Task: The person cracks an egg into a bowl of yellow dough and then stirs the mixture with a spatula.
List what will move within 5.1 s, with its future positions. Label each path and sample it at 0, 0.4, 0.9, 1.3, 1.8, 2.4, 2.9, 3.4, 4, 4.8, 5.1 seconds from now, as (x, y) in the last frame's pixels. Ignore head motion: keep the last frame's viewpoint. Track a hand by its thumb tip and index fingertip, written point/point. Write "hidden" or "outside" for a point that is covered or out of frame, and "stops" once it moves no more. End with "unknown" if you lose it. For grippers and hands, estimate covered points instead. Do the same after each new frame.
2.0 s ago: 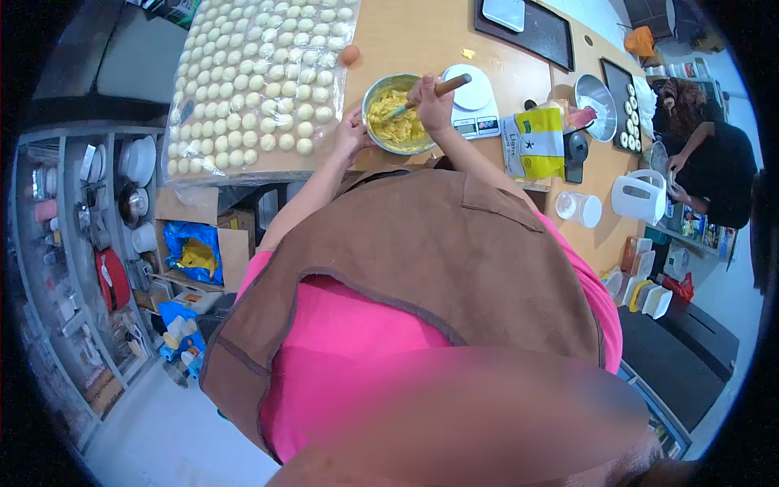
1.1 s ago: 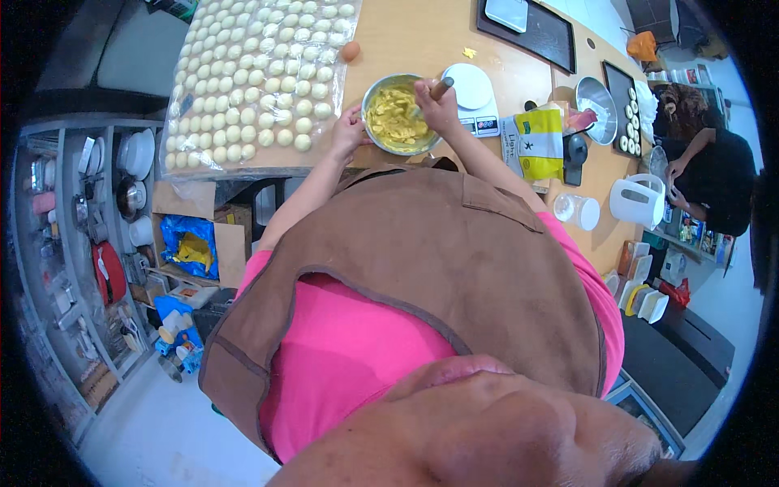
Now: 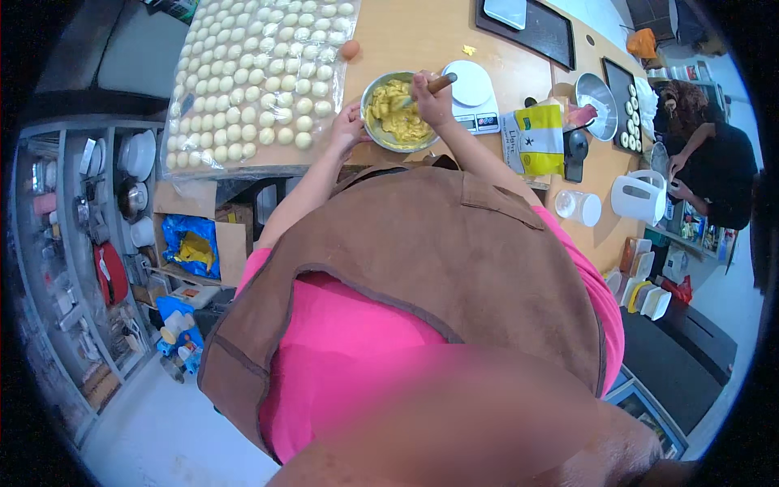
teal spatula with wooden handle: (426, 91) (425, 93) (430, 102) (470, 89) (445, 77) (458, 82) (436, 79) (438, 81) (430, 78) (431, 74) (435, 74)
left hand: (367, 113)/(365, 102) (369, 115)/(365, 103) (367, 116)/(364, 102) (366, 116)/(363, 101) (364, 112)/(363, 96) (365, 121)/(363, 109) (366, 113)/(368, 101) (360, 104)/(360, 97) (367, 113)/(366, 102) (373, 130)/(368, 122) (368, 125)/(365, 117)
right hand: (413, 71)/(417, 90) (411, 71)/(418, 89) (415, 82)/(421, 99) (503, 67)/(488, 82) (478, 51)/(465, 64) (498, 59)/(482, 73) (467, 43)/(456, 60) (468, 38)/(459, 60) (456, 35)/(447, 58) (467, 30)/(456, 52) (452, 24)/(448, 51)

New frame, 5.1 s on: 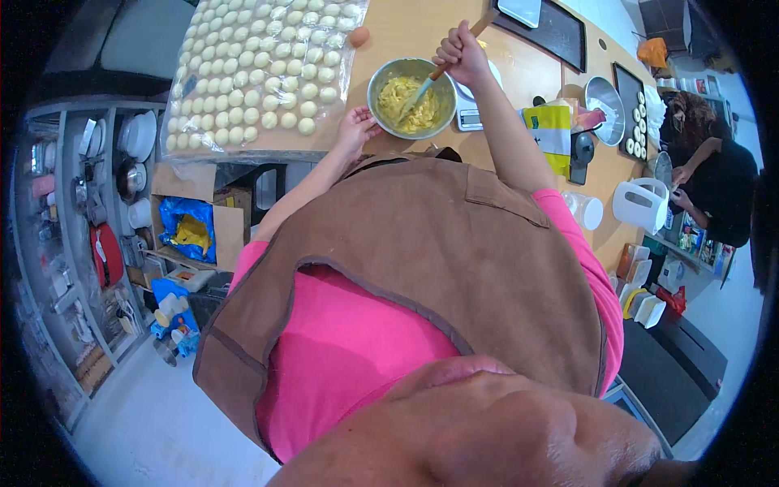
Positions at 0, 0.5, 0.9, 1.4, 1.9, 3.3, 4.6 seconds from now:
teal spatula with wooden handle: (446, 66) (438, 74) (420, 76) (449, 78) (452, 80) (416, 62) (406, 53)
left hand: (373, 113)/(371, 105) (372, 104)/(368, 97) (371, 102)/(369, 95) (370, 110)/(362, 88) (374, 108)/(362, 85) (360, 130)/(361, 111) (342, 102)/(368, 108)
right hand: (465, 17)/(460, 43) (464, 33)/(456, 56) (417, 52)/(414, 67) (462, 47)/(456, 66) (471, 48)/(461, 68) (419, 31)/(415, 52) (403, 16)/(401, 37)

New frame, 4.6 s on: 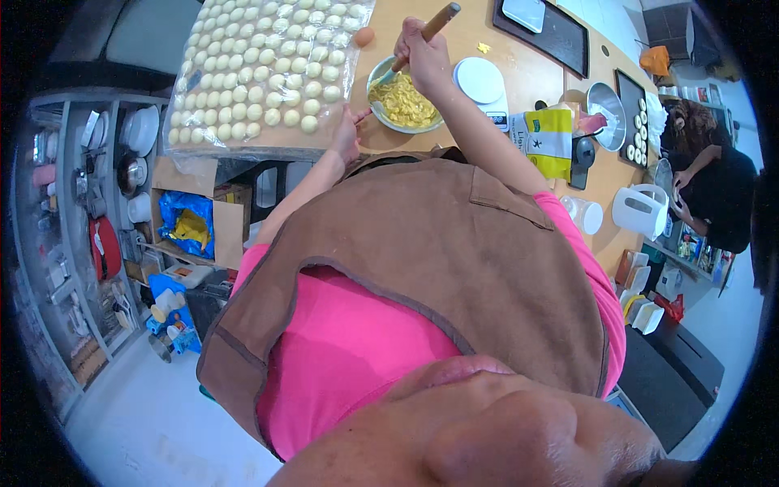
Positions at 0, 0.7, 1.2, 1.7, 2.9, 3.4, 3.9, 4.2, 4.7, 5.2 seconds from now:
teal spatula with wooden handle: (410, 52) (410, 53) (443, 74) (449, 104) (461, 123) (486, 139) (504, 132) (477, 121) (479, 140) (493, 109)
left hand: (345, 101)/(370, 108) (363, 106)/(371, 106) (371, 106)/(372, 108) (378, 106)/(374, 114) (370, 103)/(367, 105) (370, 101)/(367, 98) (369, 99)/(368, 98) stops
right hand: (408, 16)/(405, 37) (397, 27)/(399, 48) (435, 48)/(436, 69) (447, 84)/(444, 102) (475, 120)/(465, 115) (504, 141)/(492, 133) (516, 131)/(507, 125) (492, 132)/(480, 124) (497, 158)/(487, 146) (517, 124)/(508, 119)

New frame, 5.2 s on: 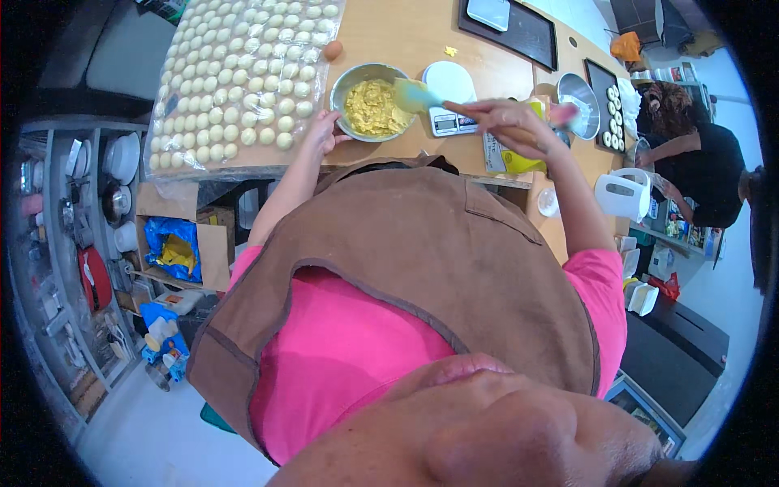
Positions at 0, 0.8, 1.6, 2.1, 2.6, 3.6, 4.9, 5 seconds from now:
teal spatula with wooden handle: (463, 110) (426, 106) (420, 105) (411, 98) (430, 87) (460, 111) (430, 119) (431, 115)
right hand: (487, 122)/(477, 117) (446, 97)/(442, 97) (436, 97)/(428, 105) (418, 88)/(413, 90) (428, 81)/(428, 81) (475, 122)/(471, 115) (454, 111)/(442, 111) (456, 107)/(444, 107)

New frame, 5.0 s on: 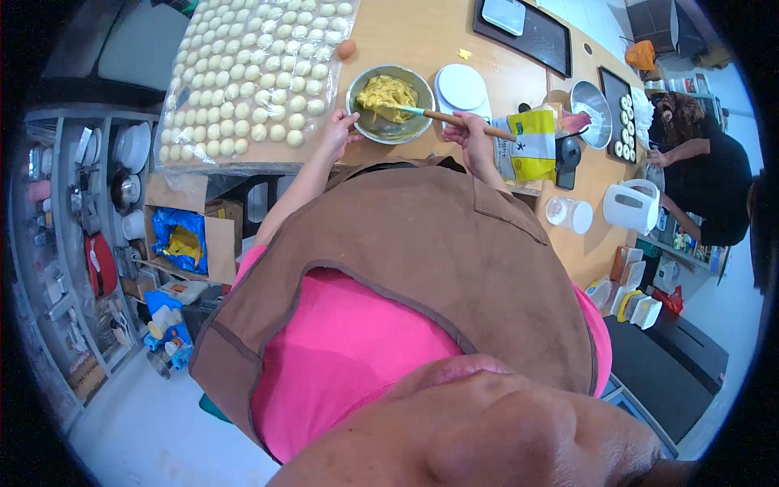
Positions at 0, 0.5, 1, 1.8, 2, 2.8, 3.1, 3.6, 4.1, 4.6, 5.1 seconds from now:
teal spatula with wooden handle: (442, 118) (438, 113) (460, 112) (433, 123) (439, 110) (454, 107) (441, 124) (442, 118) (426, 130) (435, 114) (442, 126)
right hand: (468, 112)/(456, 111) (443, 106)/(440, 104) (465, 101)/(460, 104) (442, 109)/(437, 113) (442, 105)/(440, 106) (452, 103)/(453, 105) (464, 116)/(453, 116) (440, 115)/(438, 115) (425, 128)/(427, 129) (430, 109)/(432, 110) (441, 119)/(441, 120)

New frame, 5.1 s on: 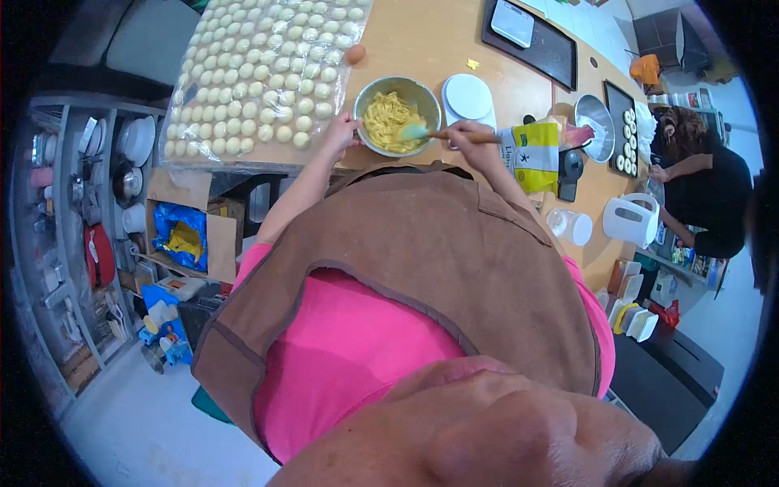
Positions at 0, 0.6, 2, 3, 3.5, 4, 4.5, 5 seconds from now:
teal spatula with wooden handle: (448, 135) (447, 139) (441, 125) (449, 116) (447, 134) (429, 114) (429, 132) (421, 128)
right hand: (447, 127)/(447, 129) (444, 131)/(444, 133) (435, 130)/(437, 127) (448, 115)/(448, 111) (469, 136)/(460, 132) (427, 108)/(419, 105) (438, 122)/(426, 127) (420, 120)/(414, 124)

